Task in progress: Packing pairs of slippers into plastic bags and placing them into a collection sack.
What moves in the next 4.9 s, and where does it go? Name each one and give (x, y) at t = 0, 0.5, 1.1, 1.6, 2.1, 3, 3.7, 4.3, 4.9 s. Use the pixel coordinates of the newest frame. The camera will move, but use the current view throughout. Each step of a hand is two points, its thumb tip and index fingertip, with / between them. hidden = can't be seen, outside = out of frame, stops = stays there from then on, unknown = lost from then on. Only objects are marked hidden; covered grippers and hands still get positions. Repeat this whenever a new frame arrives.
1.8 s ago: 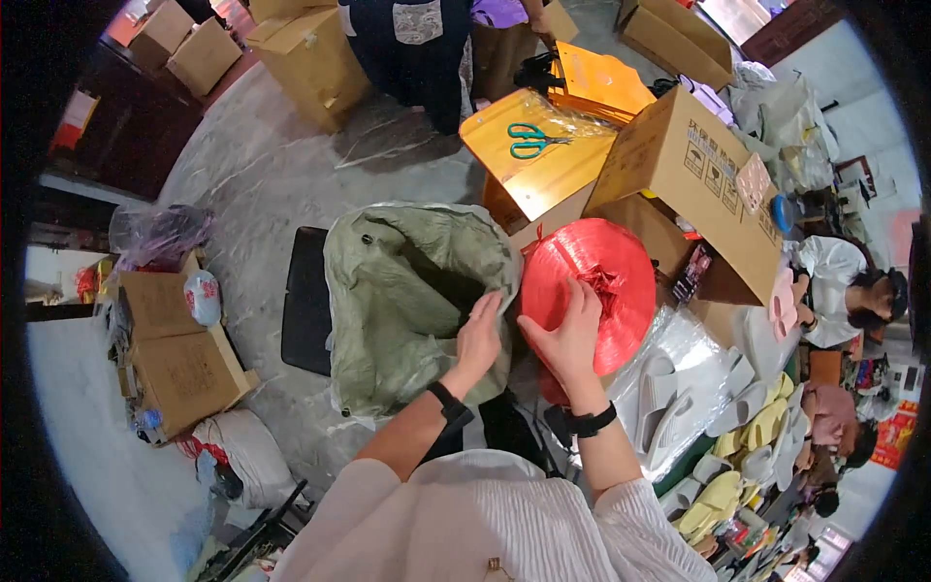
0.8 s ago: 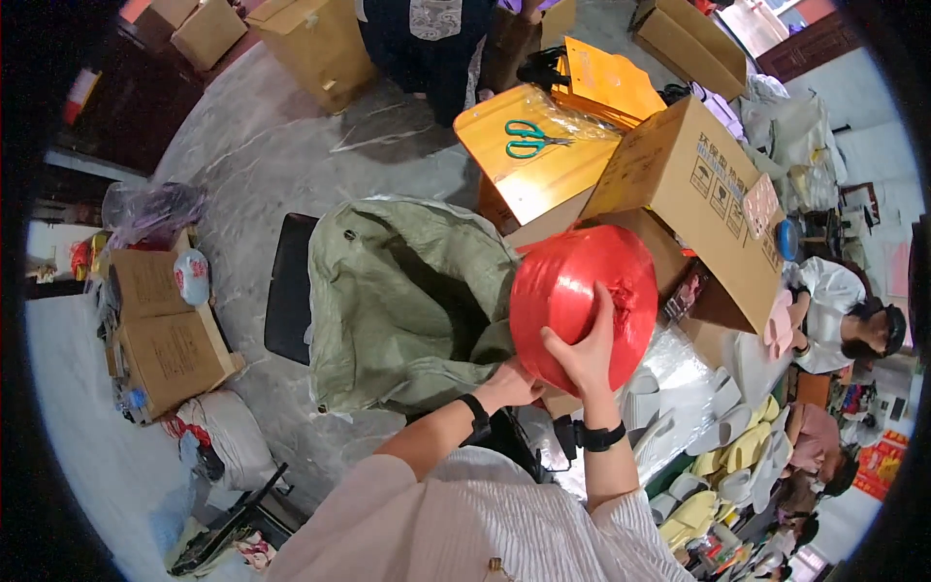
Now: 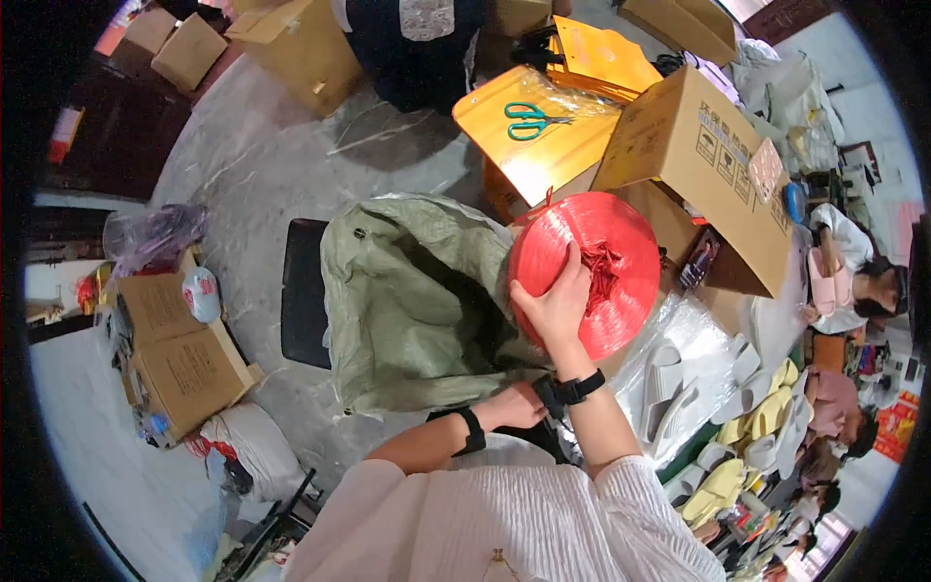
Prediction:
red twine roll: (585, 276) (592, 283) (583, 283) (587, 297) stops
red and black chair: hidden hidden hidden (554, 545) (554, 545) (543, 528) (512, 524) (480, 507) (473, 504)
left hand: (542, 410)/(553, 400) (503, 284)/(508, 255) (471, 287)/(476, 265) (232, 450)/(258, 401) unknown
right hand: (520, 283)/(578, 244) (533, 300)/(589, 258) (516, 315)/(567, 271) (548, 497)/(562, 488) (496, 545)/(503, 547) outside outside (413, 565)/(412, 568) (413, 576)/(412, 581)

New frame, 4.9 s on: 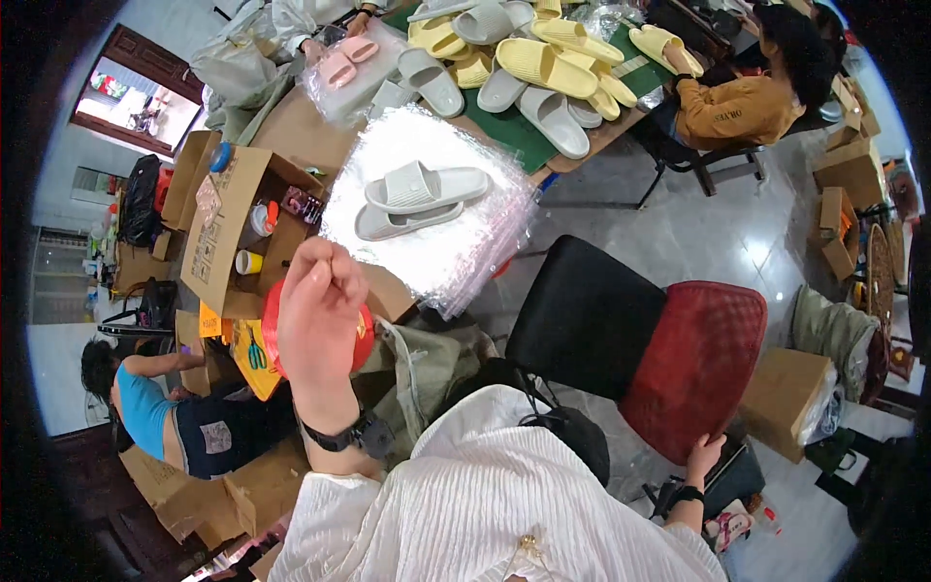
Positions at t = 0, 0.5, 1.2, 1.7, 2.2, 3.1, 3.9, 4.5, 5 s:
red and black chair: (640, 346) (643, 340) (646, 343) (644, 344) (645, 350) (645, 350) (716, 333) hidden hidden
left hand: (322, 265)/(325, 243) (266, 275)/(272, 248) (255, 252)/(261, 237) (318, 236)/(327, 221) (291, 227)/(301, 220) (358, 400)/(367, 395) (457, 449)/(465, 440) (496, 372)/(506, 379) (472, 362)/(479, 369)
right hand: (709, 433)/(721, 432) (708, 430)/(720, 428) (707, 434)/(720, 431) (708, 432)/(718, 431) (582, 389)/(579, 393) (551, 242)/(555, 224) (724, 202)/(727, 192) (593, 216)/(588, 211) (539, 203)/(534, 199)

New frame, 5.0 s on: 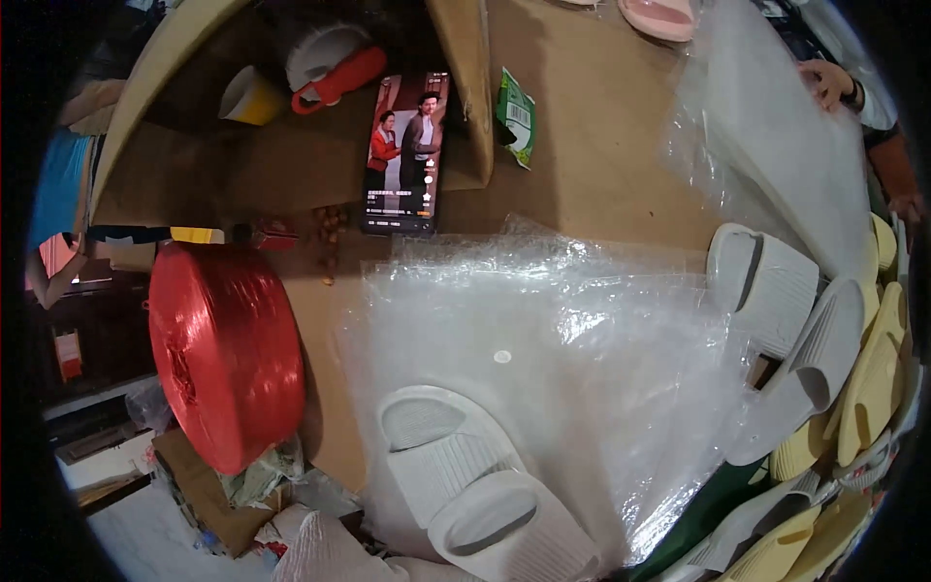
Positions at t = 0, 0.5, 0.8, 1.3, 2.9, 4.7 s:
left hand: (377, 435)/(377, 436) (358, 405)/(358, 403) (347, 388)/(346, 383) (367, 394)/(368, 381) unknown
right hand: (612, 412)/(617, 403) (629, 389)/(634, 380) (635, 378)/(641, 370) (623, 526)/(631, 522) (532, 559)/(530, 552) outside

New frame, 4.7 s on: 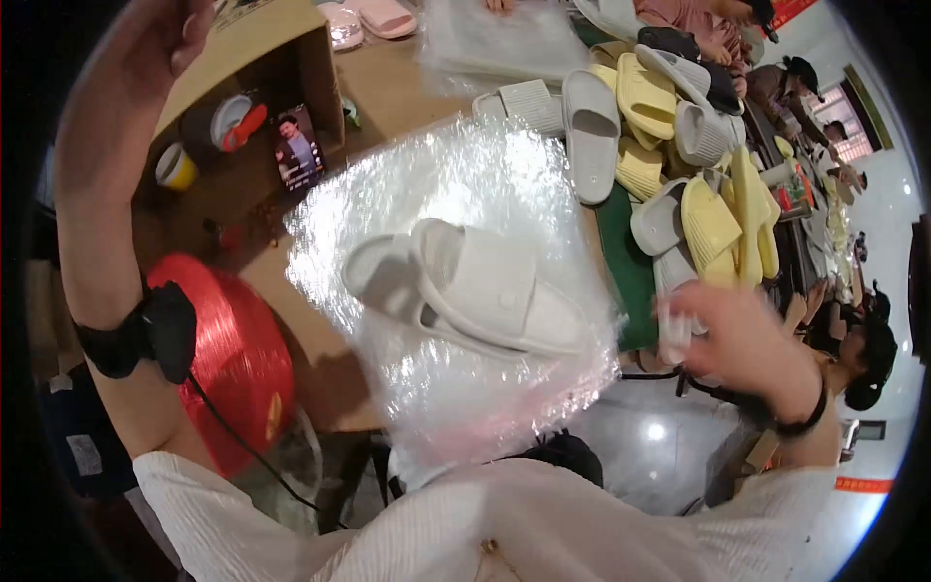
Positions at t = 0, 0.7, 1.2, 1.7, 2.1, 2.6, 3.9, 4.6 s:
left hand: (142, 29)/outside (602, 446)/(596, 410) (659, 455)/(658, 455) (619, 458)/(627, 454) (609, 428)/(618, 424) (524, 494)/(526, 483) (526, 469)/(526, 462) (509, 464)/(516, 456)
right hand: (675, 346)/(672, 314) (796, 413)/(805, 389) (792, 475)/(805, 445) (610, 471)/(634, 425) (622, 441)/(636, 417) (607, 503)/(609, 495) (554, 490)/(563, 479) (545, 480)/(548, 464)

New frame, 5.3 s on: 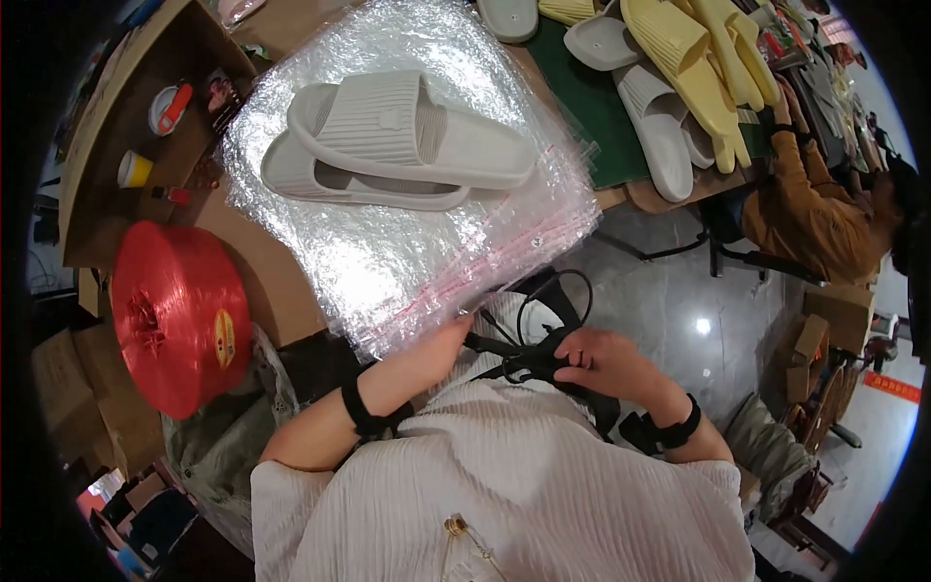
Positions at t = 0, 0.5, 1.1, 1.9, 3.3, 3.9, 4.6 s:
stack of clear plastic bags: (410, 175) (410, 175) (399, 182) (395, 177) (387, 179) (389, 154) (395, 155)
left hand: (456, 345)/(468, 327) (427, 431)/(454, 392) (339, 305)/(283, 262) (388, 382)/(353, 349) (414, 395)/(383, 361) unknown
right hand: (560, 378)/(565, 356) (593, 250)/(597, 235) (494, 132)/(488, 120) (491, 107)/(482, 101) stops

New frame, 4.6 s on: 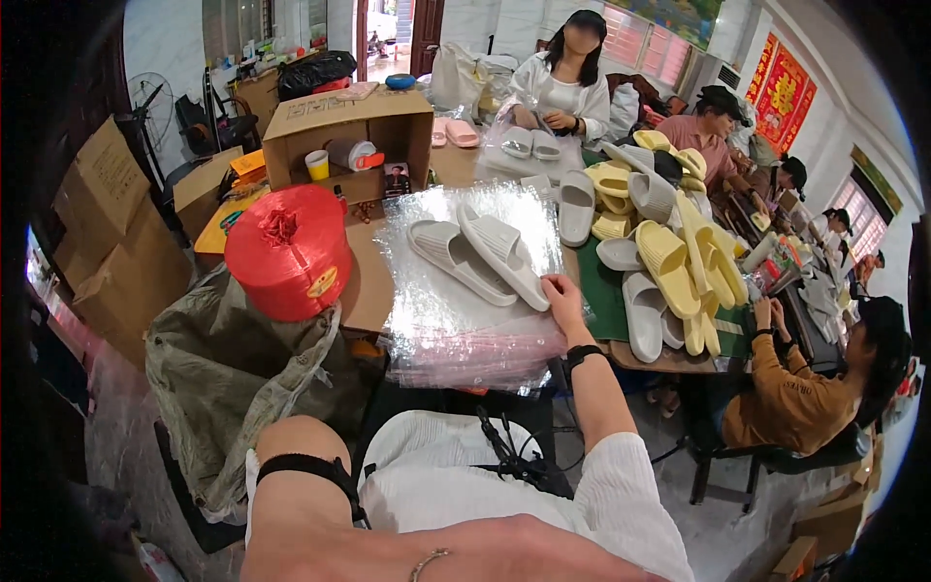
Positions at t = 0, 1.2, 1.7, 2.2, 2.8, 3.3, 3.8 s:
light grey slipper: (503, 255) (503, 255) (503, 255) (503, 255) (503, 255) (488, 263) (532, 225)
light grey slipper: (458, 262) (458, 262) (458, 262) (458, 262) (448, 252) (450, 258) (499, 272)
right hand: (543, 281)/(542, 279) (536, 298)/(536, 296) (541, 296)/(540, 294) (548, 286)/(548, 285) (533, 301)/(538, 298) (488, 281)/(504, 264) (512, 241)/(546, 221)

